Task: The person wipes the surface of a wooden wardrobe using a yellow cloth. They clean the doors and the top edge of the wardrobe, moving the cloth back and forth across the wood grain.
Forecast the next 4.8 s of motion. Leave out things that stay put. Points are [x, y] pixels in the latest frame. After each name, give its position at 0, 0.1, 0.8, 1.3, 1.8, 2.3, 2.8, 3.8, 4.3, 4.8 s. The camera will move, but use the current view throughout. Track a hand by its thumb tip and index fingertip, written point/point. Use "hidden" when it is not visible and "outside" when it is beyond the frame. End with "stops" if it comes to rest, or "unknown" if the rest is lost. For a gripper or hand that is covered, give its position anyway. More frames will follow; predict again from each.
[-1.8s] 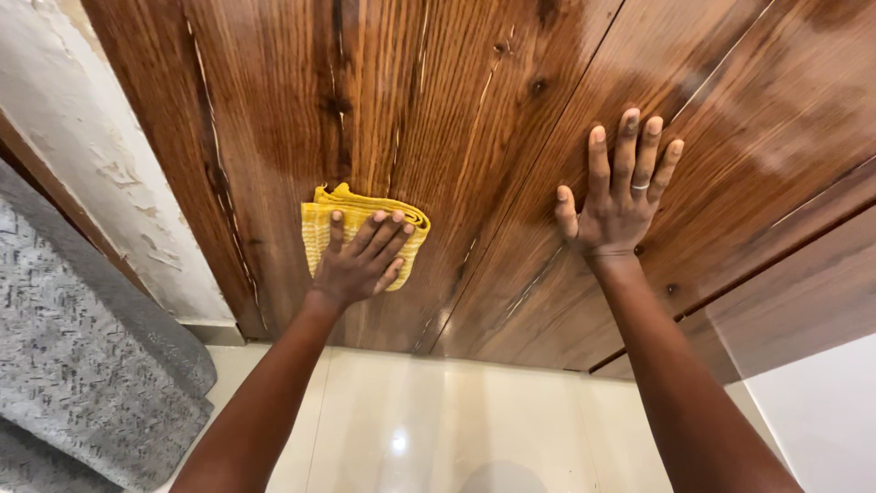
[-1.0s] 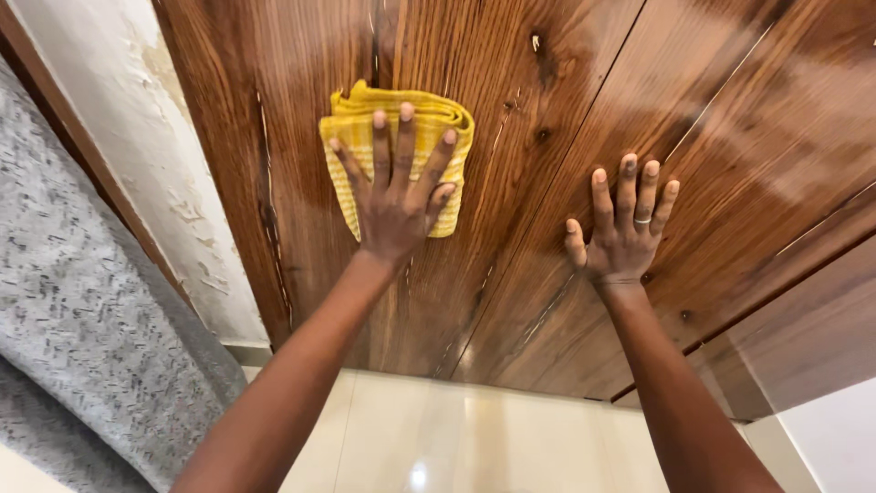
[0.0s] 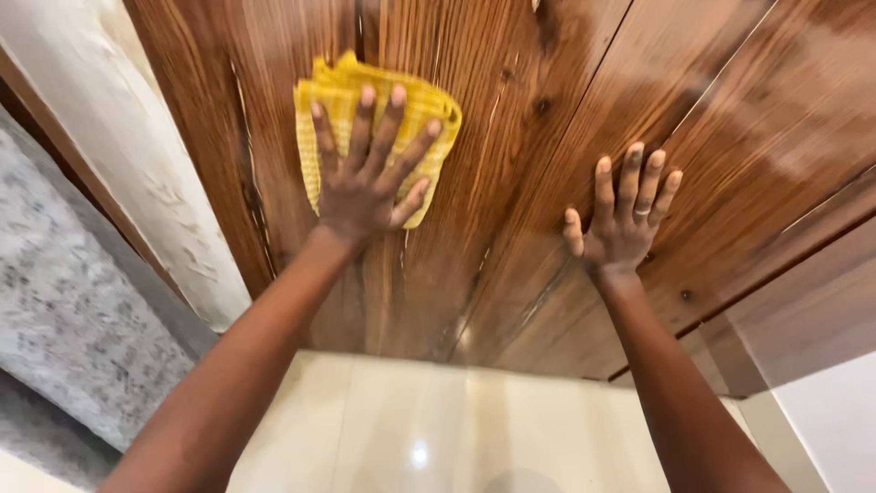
yellow cloth: [375, 137] [366, 84] [349, 197] [341, 243] [349, 134] [331, 241] [298, 172] [267, 242] [290, 149] [289, 233]
left hand: [426, 173]/[432, 121] [427, 129]/[432, 67] [398, 226]/[398, 186] [385, 264]/[388, 231] [405, 171]/[406, 117] [376, 262]/[375, 230] [352, 203]/[348, 158] [318, 266]/[311, 233] [348, 193]/[347, 137] [330, 239]/[282, 206]

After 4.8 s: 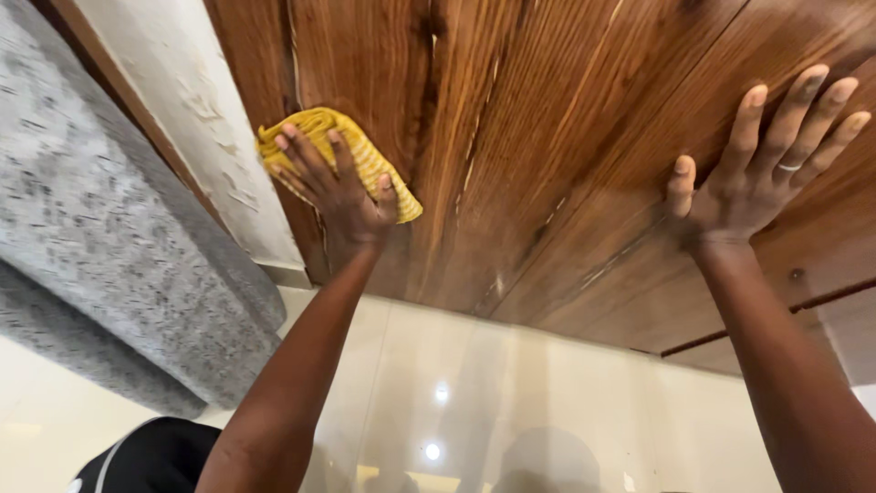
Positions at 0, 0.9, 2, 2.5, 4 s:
yellow cloth: [338, 162] [366, 268] [356, 261] [341, 272] [400, 263]
left hand: [383, 172]/[331, 129] [336, 273]/[332, 285] [320, 265]/[327, 276] [308, 270]/[313, 279] [376, 265]/[376, 282]
right hand: [689, 155]/[754, 86] [694, 153]/[774, 89] [694, 154]/[773, 87] [698, 154]/[779, 95] [687, 153]/[752, 90]

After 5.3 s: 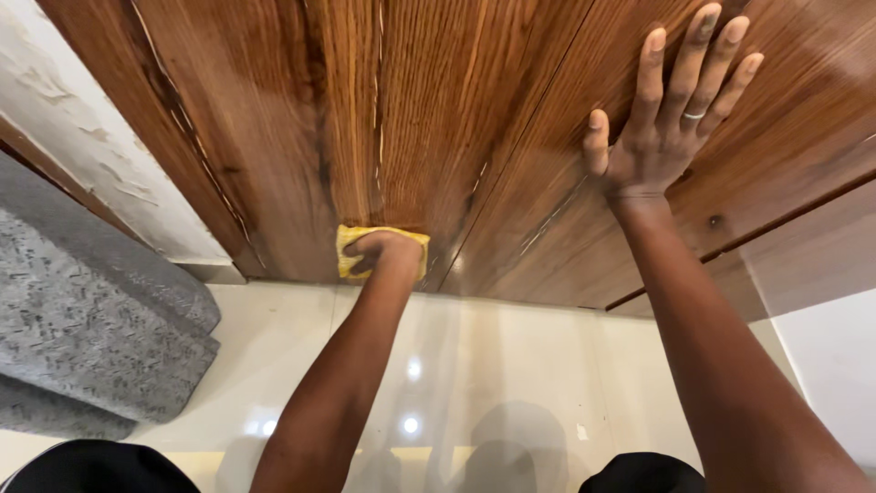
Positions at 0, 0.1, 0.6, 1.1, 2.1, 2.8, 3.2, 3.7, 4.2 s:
yellow cloth: [381, 252] [375, 252] [242, 53] [340, 173] [601, 0] outside outside [753, 65] [772, 142]
left hand: [345, 261]/[356, 272] [337, 259]/[348, 272] [264, 43]/[187, 48] [384, 211]/[404, 177] [629, 103]/[706, 1] outside outside outside outside
right hand: [603, 102]/[656, 32] [603, 102]/[655, 31] [596, 104]/[642, 36] [597, 107]/[645, 39] [603, 104]/[644, 63] [485, 31]/outside [356, 80]/outside [644, 106]/[734, 25] [710, 132]/[812, 125]

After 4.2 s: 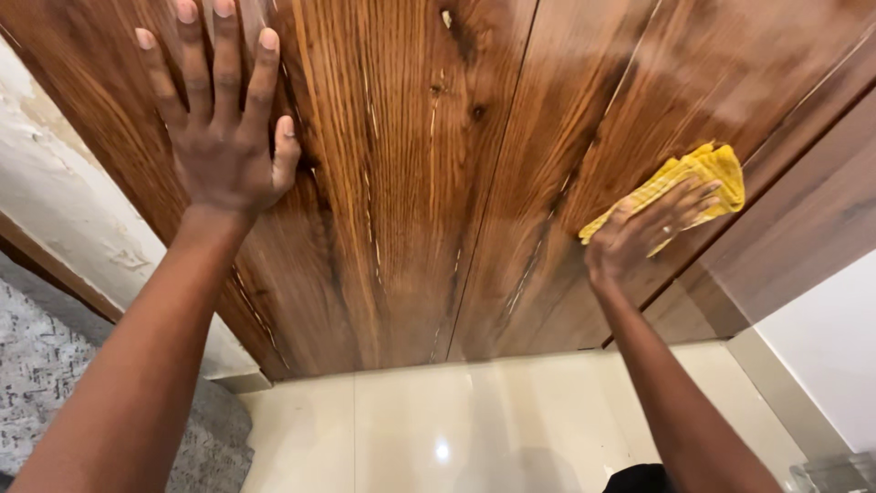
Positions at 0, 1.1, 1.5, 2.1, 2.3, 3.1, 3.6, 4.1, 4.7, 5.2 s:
yellow cloth: [671, 196] [641, 294] [494, 335] [615, 229] [681, 70] [693, 102] [553, 222] [556, 263] [525, 282] [576, 258]
left hand: [283, 116]/[265, 31] [289, 178]/[272, 118] [292, 181]/[275, 121] [295, 192]/[276, 134] [302, 167]/[280, 104] [337, 201]/[332, 150] [355, 285]/[354, 255] [341, 280]/[327, 253] [331, 285]/[319, 255] [320, 297]/[309, 264]
right hand: [625, 196]/[694, 179] [627, 281]/[651, 290] [536, 321]/[502, 306] [584, 224]/[636, 224] [625, 111]/[685, 62] [638, 118]/[699, 60] [513, 240]/[535, 209] [523, 283]/[540, 246] [503, 307]/[507, 273] [538, 262]/[569, 247]

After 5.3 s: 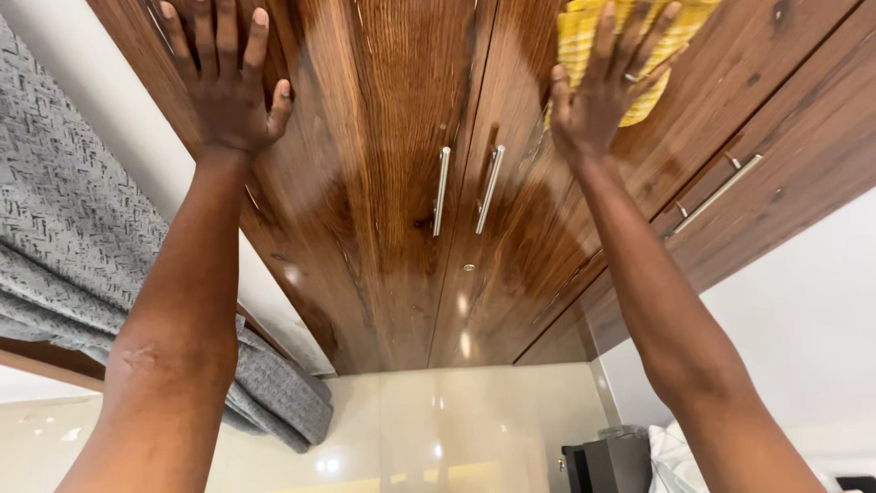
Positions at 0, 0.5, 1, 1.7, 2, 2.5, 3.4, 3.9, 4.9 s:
yellow cloth: [627, 48] [615, 111] [601, 70] [649, 112] [594, 39] outside outside hidden hidden
left hand: [279, 78]/[259, 10] [282, 91]/[248, 33] [282, 93]/[248, 38] [279, 96]/[247, 36] [279, 94]/[250, 37] [279, 88]/[249, 31] unknown
right hand: [565, 63]/[612, 21] [561, 135]/[588, 96] [553, 86]/[584, 39] [601, 117]/[659, 82] [536, 52]/outside [514, 21]/outside outside unknown

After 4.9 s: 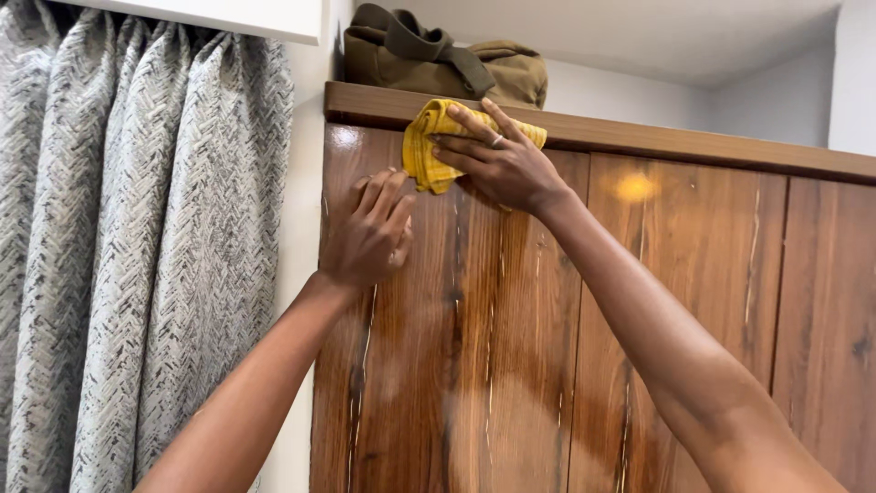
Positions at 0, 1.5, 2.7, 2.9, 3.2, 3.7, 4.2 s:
yellow cloth: [458, 141] [605, 165] [723, 187] [692, 179] [653, 171] [784, 173] [713, 161]
left hand: [404, 223]/[405, 197] [535, 183]/[549, 135] [567, 139]/[560, 113] [550, 138]/[561, 110] [542, 135]/[562, 111] [582, 202]/[592, 179] [531, 229]/[537, 209]
right hand: [451, 179]/[435, 156] [608, 180]/[580, 169] [717, 202]/[699, 177] [684, 199]/[669, 175] [645, 194]/[629, 172] [770, 180]/[778, 151] [692, 175]/[703, 127]

